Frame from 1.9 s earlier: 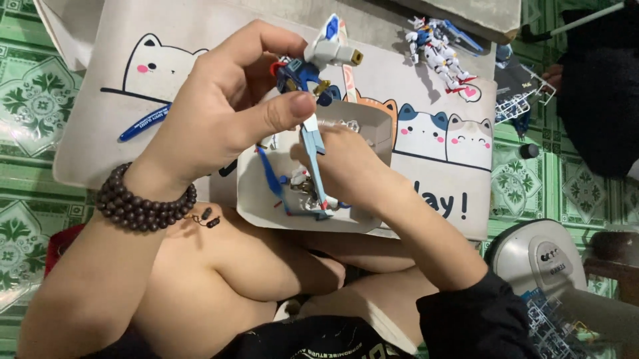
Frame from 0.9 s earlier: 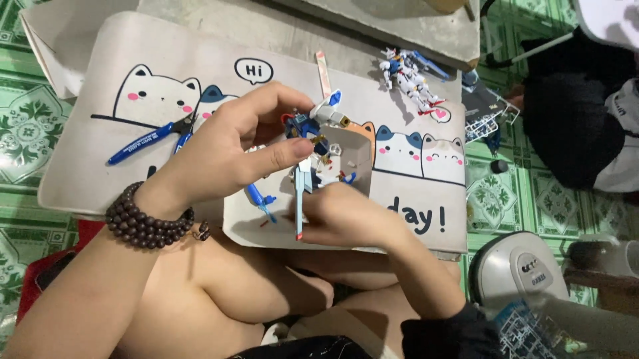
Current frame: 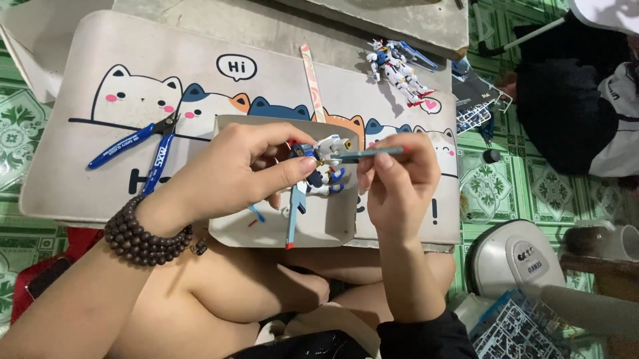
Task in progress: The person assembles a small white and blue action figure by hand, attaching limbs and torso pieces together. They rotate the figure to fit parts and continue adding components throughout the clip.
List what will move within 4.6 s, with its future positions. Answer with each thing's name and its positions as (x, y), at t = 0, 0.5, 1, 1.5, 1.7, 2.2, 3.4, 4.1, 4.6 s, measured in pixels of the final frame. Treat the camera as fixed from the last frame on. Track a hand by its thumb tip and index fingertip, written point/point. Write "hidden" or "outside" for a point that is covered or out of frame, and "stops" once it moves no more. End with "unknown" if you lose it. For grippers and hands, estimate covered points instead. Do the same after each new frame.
white and blue action figure torso: (310, 157) (306, 156) (299, 158) (298, 159) (297, 161) (298, 164) (305, 164) (303, 159) (308, 160)
gray-blue wing piece with white joint: (367, 154) (340, 181) (331, 181) (331, 183) (331, 183) (326, 196) (330, 190) (337, 192) (329, 192)
left hand: (306, 172)/(316, 155) (302, 174)/(312, 156) (292, 175)/(305, 160) (292, 175)/(305, 156) (293, 176)/(304, 158) (290, 183)/(311, 152) (299, 190)/(316, 138) (297, 186)/(312, 133) (297, 177)/(306, 146)
right hand: (383, 158)/(387, 148) (366, 200)/(372, 190) (345, 200)/(356, 198) (341, 201)/(349, 201) (343, 199)/(345, 195) (350, 208)/(343, 198) (347, 199)/(341, 176) (354, 209)/(349, 188) (342, 206)/(333, 181)

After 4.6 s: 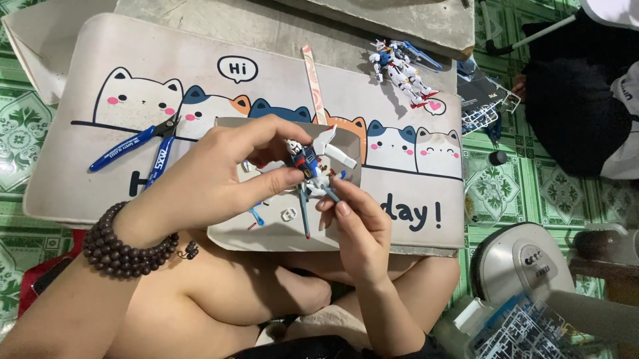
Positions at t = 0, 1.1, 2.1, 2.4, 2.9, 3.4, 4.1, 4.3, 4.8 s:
white and blue action figure torso: (308, 162) (312, 172) (314, 169) (316, 166) (321, 171) (322, 174) (323, 170) (320, 170) (328, 184)
gray-blue wing piece with white joint: (330, 193) hidden hidden hidden hidden hidden hidden hidden (414, 191)
left hand: (297, 179)/(306, 148) (317, 199)/(329, 158) (316, 196)/(325, 159) (316, 197)/(325, 138) (314, 199)/(332, 145) (313, 199)/(327, 149) (307, 200)/(327, 148) (304, 192)/(325, 135) (311, 204)/(338, 150)
right hand: (344, 208)/(334, 182) (327, 198)/(324, 201) (325, 205)/(320, 217) (330, 205)/(323, 217) (340, 206)/(327, 220) (339, 204)/(327, 226) (337, 210)/(325, 236) (366, 226)/(366, 236) (380, 219)/(404, 215)

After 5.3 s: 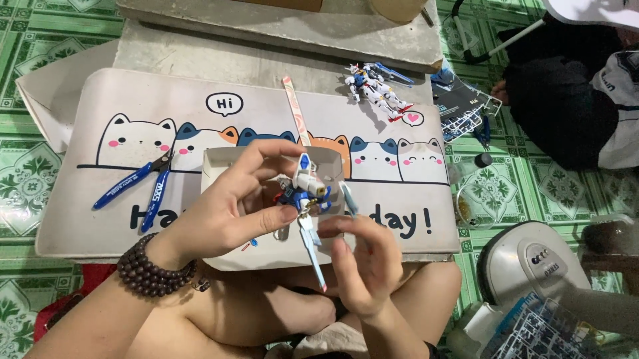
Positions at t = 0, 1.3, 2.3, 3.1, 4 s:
white and blue action figure torso: (302, 191) (270, 188) (295, 196) (290, 195) (292, 187)
gray-blue wing piece with white joint: (348, 198) (376, 192) (350, 201) (315, 211) (316, 201)
left hand: (289, 221)/(301, 153) (297, 202)/(282, 157) (318, 235)/(303, 153) (300, 188)/(299, 192) (286, 206)/(291, 177)
right hand: (338, 247)/(343, 225) (355, 215)/(370, 218) (349, 221)/(352, 205) (328, 212)/(326, 211) (326, 205)/(314, 195)

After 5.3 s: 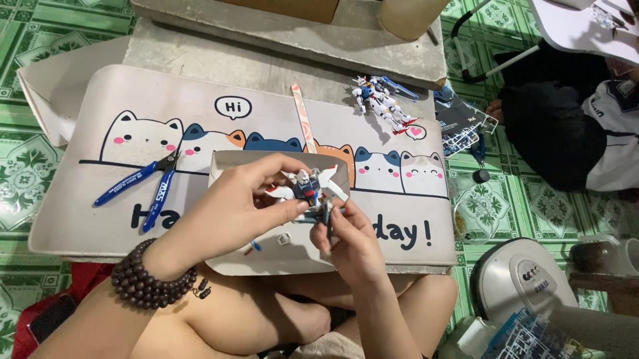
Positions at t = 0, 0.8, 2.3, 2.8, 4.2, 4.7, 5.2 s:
white and blue action figure torso: (308, 187) (319, 186) (320, 202) (320, 200) (267, 191) stops
gray-blue wing piece with white joint: (327, 216) (313, 223) (316, 247) (312, 244) (334, 205) (334, 220) (335, 227)
left hand: (297, 210)/(307, 179) (305, 207)/(315, 176) (316, 226)/(331, 186) (319, 223)/(327, 184) (304, 348)/(323, 326) (325, 358)/(332, 357) (350, 347)/(357, 304)
right hand: (337, 210)/(326, 207) (325, 219)/(317, 220) (342, 209)/(321, 209) (339, 208)/(326, 218) (340, 215)/(329, 194) (333, 232)/(327, 215) (338, 245)/(335, 220)

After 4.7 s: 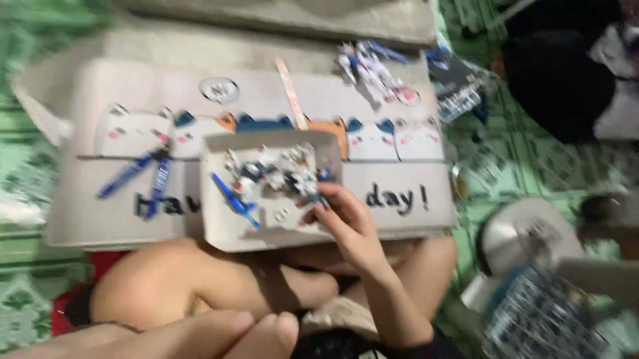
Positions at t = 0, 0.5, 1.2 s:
gray-blue wing piece with white joint: (318, 194) (318, 201) (336, 197)
left hand: (286, 338)/(301, 334) (328, 322)/(339, 278) (267, 177)/(276, 159)
right hand: (318, 207)/(310, 189) (322, 220)/(317, 194) (333, 206)/(329, 194)

